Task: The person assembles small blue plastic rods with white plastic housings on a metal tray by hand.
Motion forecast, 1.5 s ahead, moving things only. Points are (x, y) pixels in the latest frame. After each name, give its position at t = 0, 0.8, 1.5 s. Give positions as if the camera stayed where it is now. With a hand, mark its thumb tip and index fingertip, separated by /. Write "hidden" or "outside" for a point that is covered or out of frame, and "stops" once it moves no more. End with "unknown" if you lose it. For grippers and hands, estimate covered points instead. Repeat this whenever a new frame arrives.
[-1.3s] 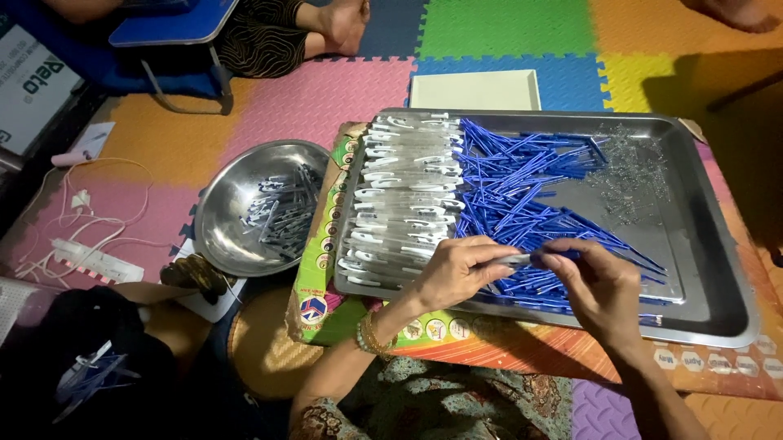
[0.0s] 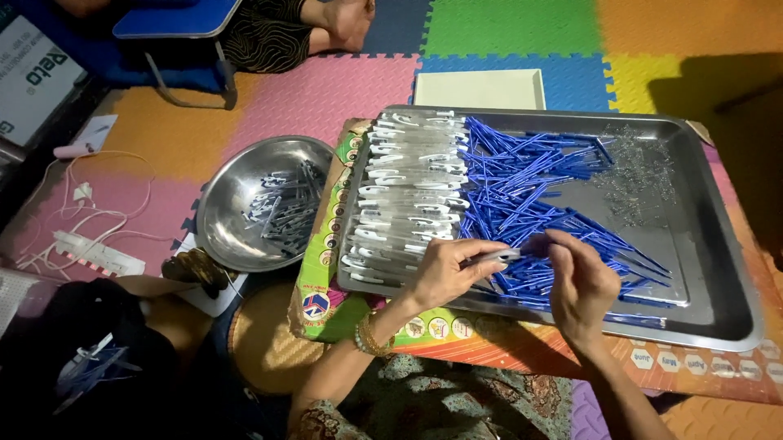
right hand: (542, 246)/(542, 236) (540, 270)/(531, 246) (544, 254)/(536, 243)

